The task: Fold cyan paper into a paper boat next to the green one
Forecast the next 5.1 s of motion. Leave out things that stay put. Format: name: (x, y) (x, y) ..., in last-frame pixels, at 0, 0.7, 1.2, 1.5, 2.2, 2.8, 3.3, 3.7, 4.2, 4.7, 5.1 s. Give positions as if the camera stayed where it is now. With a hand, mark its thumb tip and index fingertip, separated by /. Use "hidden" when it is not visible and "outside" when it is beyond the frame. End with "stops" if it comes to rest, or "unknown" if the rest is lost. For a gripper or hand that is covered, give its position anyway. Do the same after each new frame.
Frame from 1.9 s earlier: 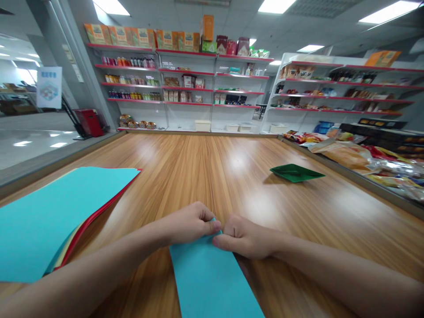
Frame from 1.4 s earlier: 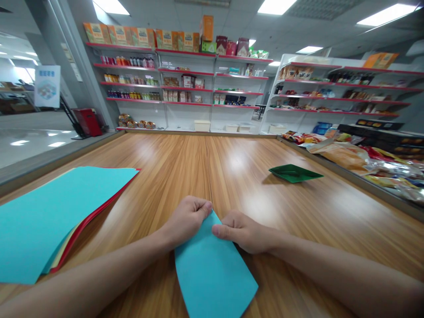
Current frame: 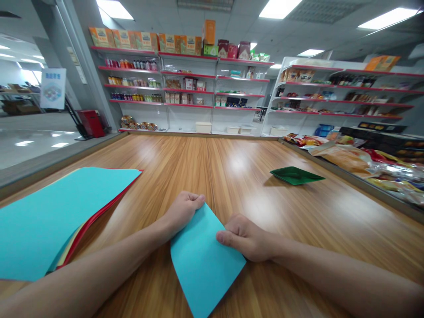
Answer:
folded cyan paper: (204, 256) (200, 254) (199, 253) (200, 254) (196, 254) (206, 195) (210, 206) (213, 211) (216, 223) (213, 220) (211, 217)
left hand: (210, 196)/(193, 210) (204, 194)/(188, 207) (204, 193)/(188, 206) (204, 194)/(188, 207) (204, 194)/(189, 207) (197, 182)/(200, 186) (204, 194)/(205, 191) (209, 197)/(210, 193) (216, 206)/(219, 203) (213, 204)/(218, 200) (214, 203)/(218, 201)
right hand: (219, 238)/(243, 248) (223, 243)/(240, 271) (222, 242)/(242, 275) (224, 244)/(242, 281) (226, 252)/(241, 294) (221, 210)/(233, 244) (219, 212)/(233, 242) (223, 211)/(236, 239) (231, 214)/(241, 241) (229, 207)/(235, 234) (232, 196)/(239, 222)

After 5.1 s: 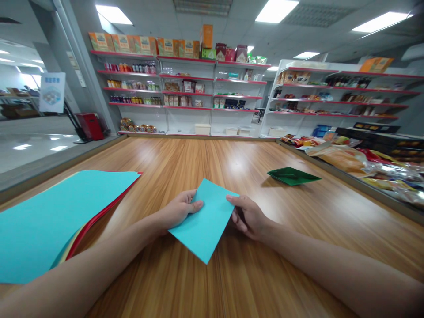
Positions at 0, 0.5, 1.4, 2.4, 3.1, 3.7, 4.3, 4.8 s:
folded cyan paper: (207, 216) (206, 218) (208, 218) (206, 218) (208, 212) (203, 207) (199, 201) (198, 201)
left hand: (209, 203)/(214, 201) (208, 203)/(213, 200) (208, 203)/(211, 201) (206, 202)/(208, 199) (202, 198)/(204, 199) (196, 194)/(197, 197) (193, 191)/(193, 192) (192, 191)/(193, 190)
right hand: (227, 196)/(234, 222) (232, 187)/(238, 215) (235, 184)/(238, 216) (222, 199)/(234, 226) (216, 207)/(230, 231) (213, 214)/(231, 237) (211, 221)/(232, 239) (211, 220)/(229, 244)

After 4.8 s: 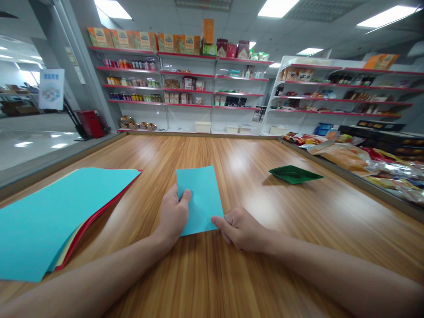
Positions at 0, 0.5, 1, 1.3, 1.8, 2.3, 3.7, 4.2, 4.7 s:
folded cyan paper: (199, 200) (206, 204) (211, 214) (211, 219) (212, 220) (213, 222) (213, 223) (212, 222) (211, 220)
left hand: (193, 189)/(194, 189) (201, 192)/(203, 188) (210, 198)/(210, 195) (212, 202)/(213, 198) (213, 203)/(215, 201) (214, 205)/(217, 202) (214, 205)/(215, 201) (214, 204)/(215, 200) (212, 202)/(213, 198)
right hand: (213, 219)/(231, 244) (217, 216)/(234, 244) (220, 215)/(234, 242) (222, 211)/(234, 237) (224, 207)/(235, 231) (230, 192)/(237, 215) (239, 184)/(244, 214) (233, 191)/(241, 219) (229, 197)/(236, 222)

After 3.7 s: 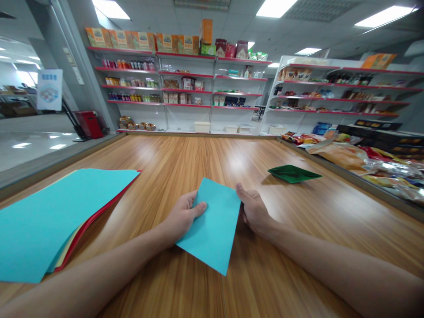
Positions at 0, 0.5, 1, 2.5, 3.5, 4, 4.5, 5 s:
folded cyan paper: (212, 223) (211, 221) (211, 219) (207, 209) (202, 202) (202, 198) (207, 206) (215, 217)
left hand: (213, 204)/(214, 200) (213, 203)/(214, 200) (211, 202)/(212, 197) (205, 195)/(206, 192) (198, 189)/(198, 189) (194, 190)/(194, 193) (204, 195)/(205, 192) (212, 202)/(213, 197)
right hand: (237, 184)/(243, 213) (232, 191)/(240, 218) (228, 196)/(235, 221) (218, 215)/(234, 241) (216, 224)/(230, 247) (213, 219)/(228, 239) (220, 213)/(236, 237) (227, 201)/(237, 224)

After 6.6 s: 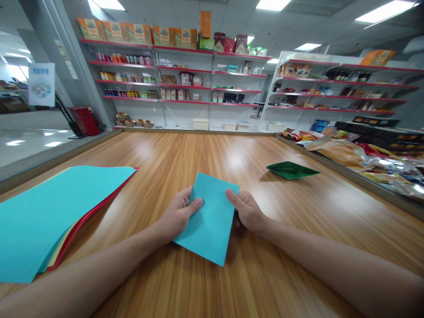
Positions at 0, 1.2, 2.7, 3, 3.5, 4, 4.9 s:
folded cyan paper: (210, 215) (208, 211) (203, 202) (203, 202) (202, 202) (206, 205) (209, 212)
left hand: (208, 199)/(211, 194) (206, 196)/(208, 194) (203, 190)/(202, 187) (202, 189)/(201, 186) (201, 189)/(202, 185) (205, 192)/(205, 188) (208, 198)/(210, 190)
right hand: (227, 191)/(234, 216) (221, 201)/(228, 222) (215, 224)/(231, 242) (216, 227)/(233, 244) (216, 238)/(232, 245) (218, 206)/(234, 231) (230, 186)/(236, 211)

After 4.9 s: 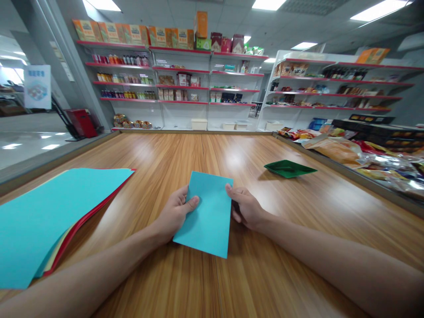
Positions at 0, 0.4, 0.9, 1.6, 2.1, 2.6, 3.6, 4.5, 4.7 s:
folded cyan paper: (206, 212) (206, 214) (207, 216) (206, 214) (204, 212) (203, 211) (201, 213) (205, 200) (203, 200)
left hand: (205, 198)/(207, 189) (206, 200)/(208, 192) (206, 201)/(208, 193) (204, 199)/(206, 194) (203, 197)/(205, 192) (202, 194)/(204, 194) (196, 189)/(195, 199) (197, 186)/(200, 187) (196, 184)/(198, 189)
right hand: (226, 185)/(233, 210) (229, 180)/(235, 205) (229, 181)/(237, 206) (224, 187)/(233, 214) (220, 193)/(229, 220) (217, 197)/(230, 224) (213, 219)/(226, 242) (213, 209)/(226, 233) (212, 213)/(227, 240)

